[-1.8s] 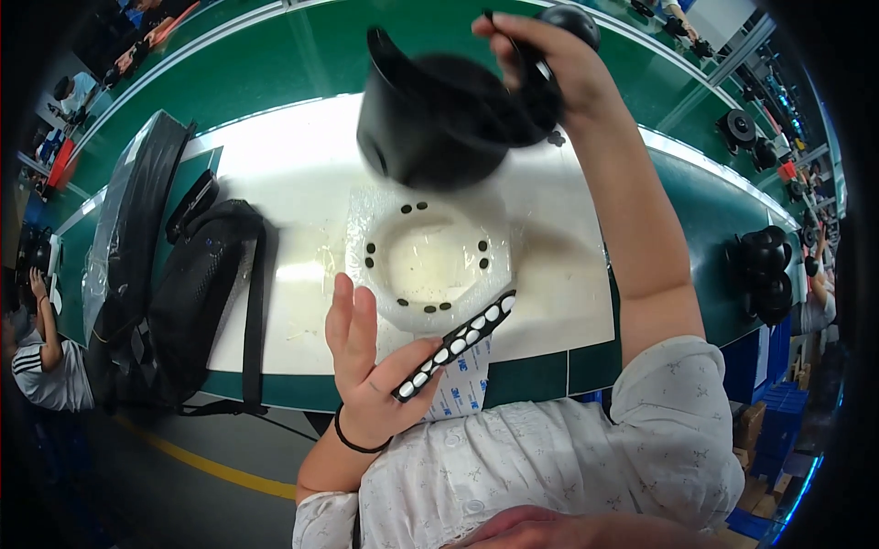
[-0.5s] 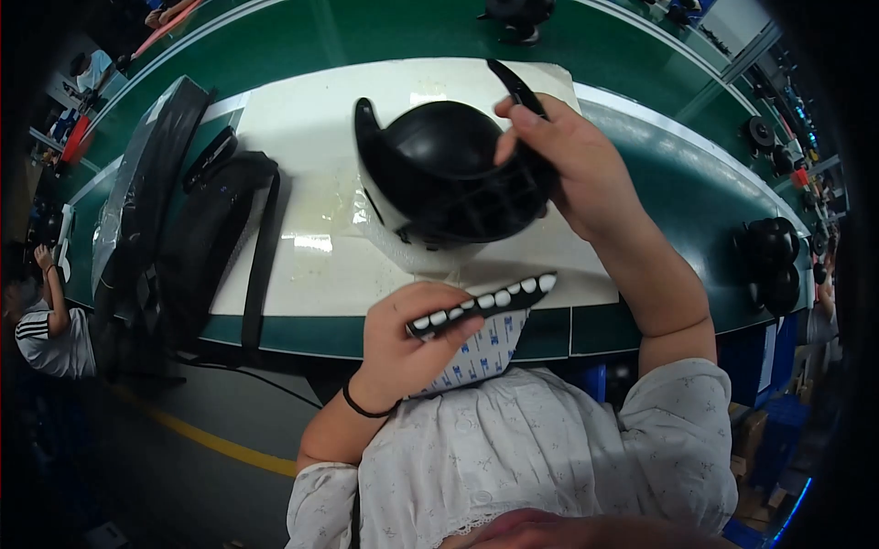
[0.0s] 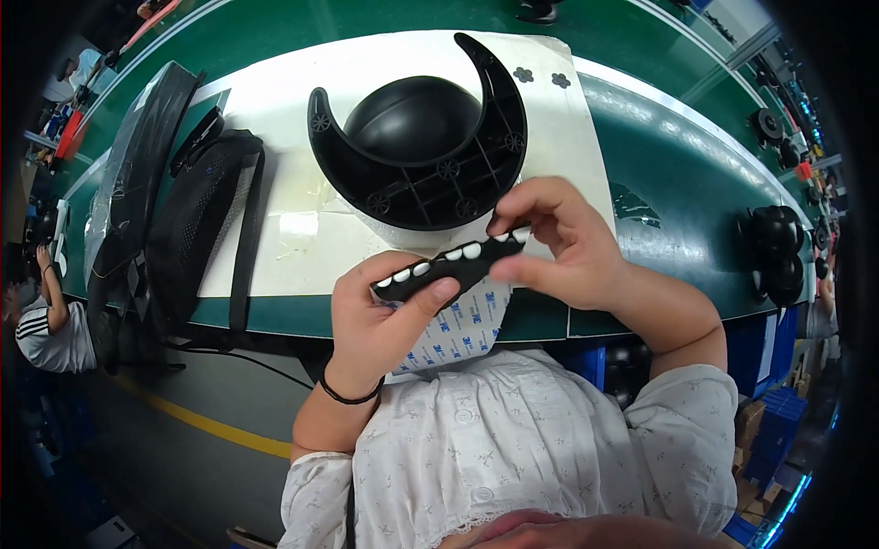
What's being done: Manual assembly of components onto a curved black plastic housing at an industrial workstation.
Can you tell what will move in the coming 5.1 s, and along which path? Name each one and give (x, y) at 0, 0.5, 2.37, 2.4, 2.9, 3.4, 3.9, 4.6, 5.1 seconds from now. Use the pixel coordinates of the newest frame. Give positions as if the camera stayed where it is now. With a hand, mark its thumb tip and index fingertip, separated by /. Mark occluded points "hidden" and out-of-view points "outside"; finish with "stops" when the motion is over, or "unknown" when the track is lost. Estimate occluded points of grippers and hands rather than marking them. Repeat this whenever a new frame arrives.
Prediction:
3M sheet of black adhesive pads: (456, 295) (454, 302) (445, 284) (446, 284) (451, 276) (450, 277) (447, 283) (441, 281) (440, 318)
left hand: (449, 287)/(436, 268) (443, 295)/(427, 279) (423, 274)/(427, 249) (425, 277)/(430, 250) (433, 251)/(430, 236) (430, 251)/(427, 236) (430, 248)/(425, 240) (427, 254)/(420, 236) (441, 324)/(411, 304)
right hand: (500, 269)/(508, 197) (513, 274)/(523, 257) (485, 185)/(447, 110) (487, 203)/(440, 162) (504, 214)/(508, 100) (518, 240)/(519, 175) (533, 154)/(528, 138) (531, 213)/(531, 145) (481, 318)/(468, 265)

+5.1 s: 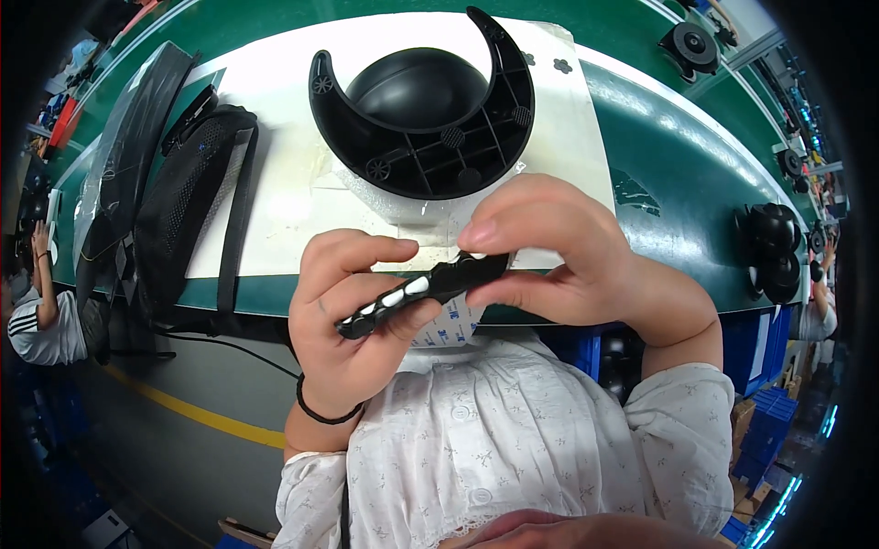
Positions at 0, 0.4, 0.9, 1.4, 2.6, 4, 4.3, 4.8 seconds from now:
black housing with crescent base: (422, 118) (422, 118) (422, 118) (422, 118) (388, 119) (428, 123) (430, 125) (440, 114)
3M sheet of black adhesive pads: (439, 296) (450, 287) (443, 293) (436, 282) (435, 258) (436, 272) (435, 275) (437, 266)
left hand: (439, 304)/(408, 283) (450, 296)/(423, 281) (441, 294)/(417, 281) (436, 289)/(415, 279) (411, 243)/(404, 237) (414, 252)/(416, 232) stops
right hand: (483, 298)/(472, 238) (503, 278)/(499, 220) (502, 278)/(509, 254) (510, 301)/(491, 308) (445, 166)/(325, 50) (521, 36)/(509, 38) (519, 64)/(512, 44) (514, 8)/(488, 26)

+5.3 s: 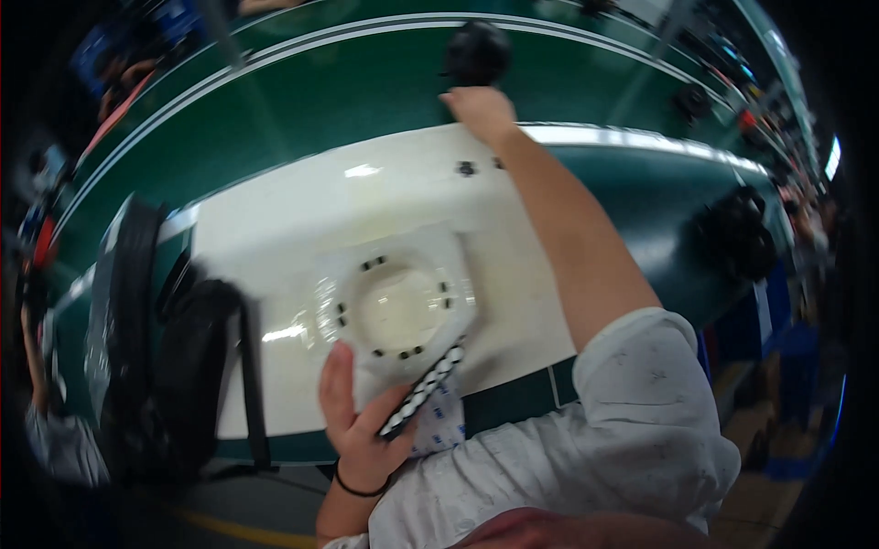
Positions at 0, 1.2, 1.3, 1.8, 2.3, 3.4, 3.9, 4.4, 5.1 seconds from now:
black housing with crescent base: (477, 55) (547, 119) stops
black housing with crescent base: hidden (424, 277) (389, 301) (376, 309) (376, 309) (376, 309) (376, 309) (371, 316) (379, 316)
3M sheet of black adhesive pads: (430, 402) (468, 428) (458, 419) (459, 423) (455, 420) (444, 424) (442, 417) (441, 408) (443, 406)
left hand: (410, 404)/(402, 390) (453, 441)/(442, 423) (445, 438)/(434, 421) (448, 418)/(435, 406) (442, 423)/(424, 423) (426, 436)/(427, 419) (424, 433)/(425, 414) (415, 392)/(416, 381) (419, 381)/(417, 371)
right hand: (449, 98)/(459, 100) (500, 162)/(468, 183) (430, 202)/(412, 216) (486, 418)/(470, 375) (490, 406)/(467, 351) (484, 406)/(477, 435) (480, 413)/(474, 428) (438, 328)/(370, 277) (467, 355)/(439, 259)

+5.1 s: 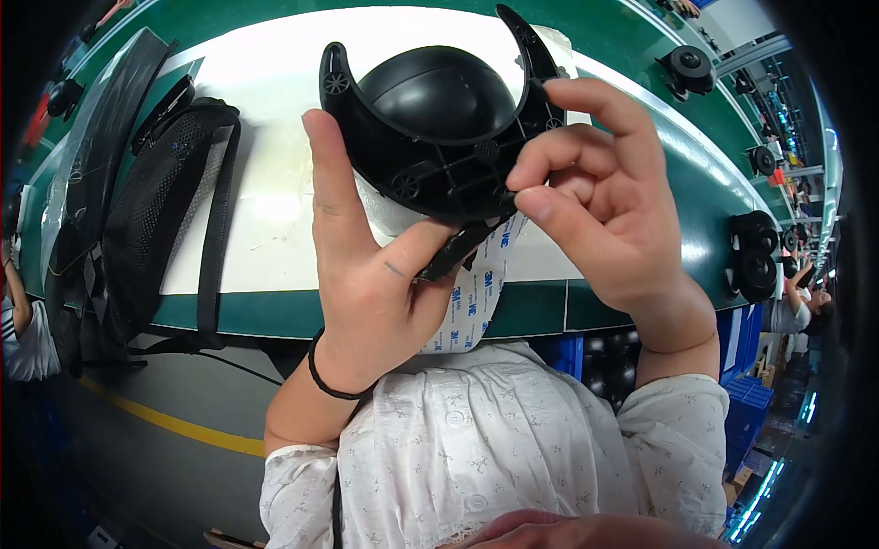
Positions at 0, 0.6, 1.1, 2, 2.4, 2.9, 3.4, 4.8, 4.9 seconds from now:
black housing with crescent base: (439, 130) (441, 133) (443, 128) (444, 131) (443, 132) (443, 132) (443, 132) (396, 129) (406, 125)
3M sheet of black adhesive pads: (470, 277) (470, 276) (473, 275) (454, 285) (460, 293) (463, 303) (450, 331) (447, 287) (446, 286)
left hand: (445, 242)/(454, 221) (435, 236)/(459, 213) (443, 233)/(449, 224) (438, 231)/(447, 215) (424, 287)/(434, 260) (427, 318)/(448, 283) (425, 319)/(450, 286) (414, 280)/(421, 256) (413, 280)/(420, 256)
right hand: (535, 207)/(545, 84) (528, 211)/(558, 120) (556, 241)/(562, 194) (555, 169)/(559, 138) (538, 297)/(544, 248) (488, 334)/(503, 348) (494, 339)/(501, 343) (439, 184)/(374, 56) (447, 210)/(357, 148)

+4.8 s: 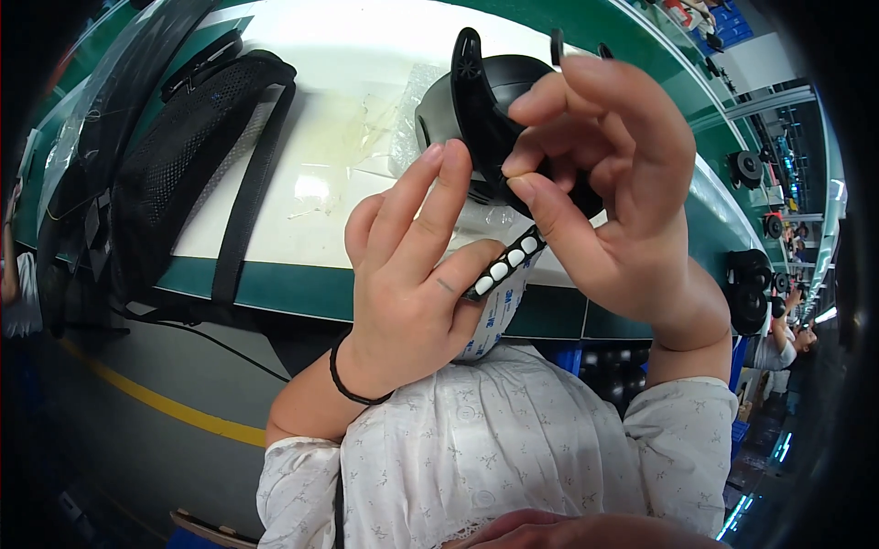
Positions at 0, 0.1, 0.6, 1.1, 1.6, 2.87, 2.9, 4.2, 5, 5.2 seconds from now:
black housing with crescent base: (494, 124) (504, 122) (505, 138) (493, 126) (515, 139) outside outside (632, 30) stops
black housing with crescent base: outside outside outside outside outside outside outside outside (710, 105) outside
3M sheet of black adhesive pads: (503, 281) (502, 280) (504, 279) (502, 275) (490, 285) (331, 266) (323, 265) (254, 247) (446, 283) (403, 272)
left hand: (469, 271)/(484, 249) (468, 271)/(482, 248) (481, 267)/(482, 250) (473, 265)/(482, 245) (469, 267)/(473, 245) (308, 274)/(282, 256) (295, 271)/(270, 254) (240, 236)/(229, 216) (426, 293)/(418, 273) (377, 273)/(366, 256)
right hand: (535, 183)/(559, 61) (536, 208)/(522, 133) (530, 62)/outside (552, 118)/(519, 50) (626, 76)/(609, 79) outside (548, 3)/(555, 5) outside (625, 97)/(594, 85) (548, 2)/outside

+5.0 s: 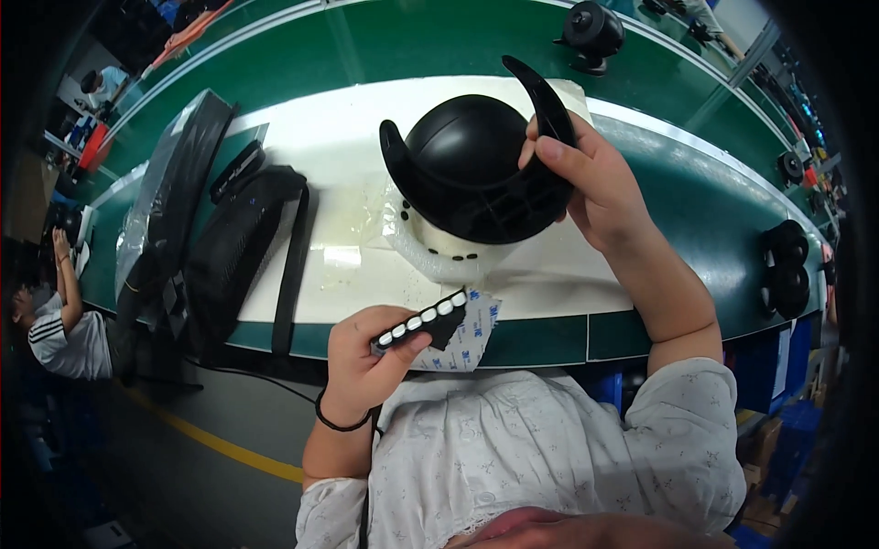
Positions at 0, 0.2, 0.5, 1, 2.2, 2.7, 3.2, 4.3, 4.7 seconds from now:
black housing with crescent base: (474, 165) (431, 70) (409, 4) (503, 30) stops
black housing with crescent base: (787, 290) (787, 290) (787, 290) (787, 290) (787, 290) (601, 261) (465, 196) (474, 198) (474, 198)
3M sheet of black adhesive pads: (442, 329) (412, 325) (401, 325) (390, 325) (370, 319) (444, 349) (470, 340) (489, 342) (487, 348)
left hand: (426, 339)/(418, 325) (391, 328)/(382, 315) (388, 324)/(382, 314) (361, 318)/(350, 309) (339, 310)/(324, 286) (420, 361)/(415, 342) (455, 353)/(449, 341) (471, 344)/(468, 321) (479, 344)/(471, 330)
right hand: (545, 135)/(527, 131) (474, 64)/(476, 53) (406, 46)/(409, 40) (516, 113)/(510, 88) (666, 336)/(697, 298) (723, 228)/(701, 226) (505, 105)/(475, 105) (528, 318)/(521, 288) (521, 326)/(521, 307)

